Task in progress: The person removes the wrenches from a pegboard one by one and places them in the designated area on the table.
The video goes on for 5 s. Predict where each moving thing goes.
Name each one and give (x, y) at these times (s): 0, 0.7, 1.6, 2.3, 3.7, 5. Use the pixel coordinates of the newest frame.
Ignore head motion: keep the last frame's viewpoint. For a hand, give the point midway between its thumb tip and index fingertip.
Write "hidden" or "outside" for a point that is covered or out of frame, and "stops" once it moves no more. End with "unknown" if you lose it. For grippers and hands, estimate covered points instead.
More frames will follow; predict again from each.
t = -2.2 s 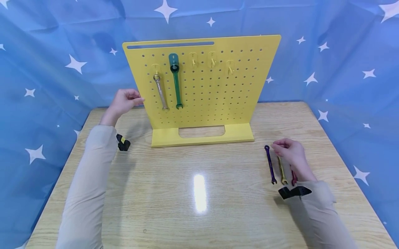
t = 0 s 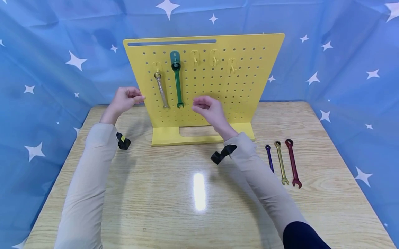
teal green combination wrench: (178, 85) (178, 85) (178, 89) (178, 92) (216, 109) (271, 129)
right hand: (198, 104) (185, 94) (183, 101) (184, 104) (221, 119) (276, 138)

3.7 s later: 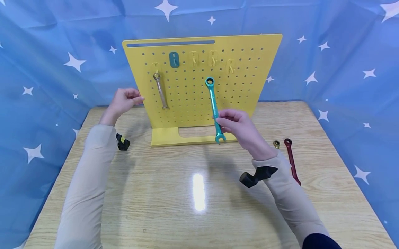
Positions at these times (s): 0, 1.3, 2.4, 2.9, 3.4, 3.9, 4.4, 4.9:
teal green combination wrench: (215, 109) (270, 129) (305, 150) (306, 156) (306, 162) stops
right hand: (220, 119) (275, 137) (310, 157) unknown

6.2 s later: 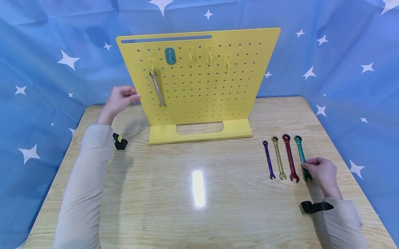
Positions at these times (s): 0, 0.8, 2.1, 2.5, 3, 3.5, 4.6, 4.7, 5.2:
right hand: (309, 165) (310, 164) (281, 130) (264, 121) (245, 114) (227, 109) (176, 100) (173, 98) (165, 95)

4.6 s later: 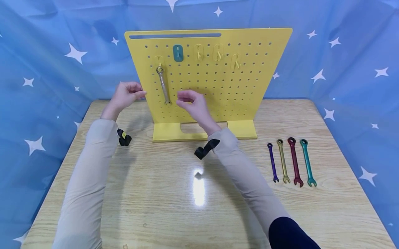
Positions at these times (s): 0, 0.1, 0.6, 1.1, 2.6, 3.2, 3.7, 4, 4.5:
silver combination wrench: (163, 86) (163, 86) (163, 86) (161, 88) (159, 93) (166, 98) (187, 106) (201, 109) (223, 114)
right hand: (182, 98) (179, 96) (171, 92) (165, 93) (161, 94) (167, 100) (189, 108) (203, 111) (226, 115)

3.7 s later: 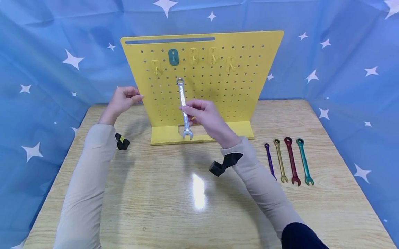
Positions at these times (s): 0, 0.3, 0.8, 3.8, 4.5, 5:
silver combination wrench: (184, 108) (198, 111) (220, 116) (318, 153) (316, 161) hidden
right hand: (186, 110) (200, 112) (222, 116) (321, 153) (319, 162) unknown

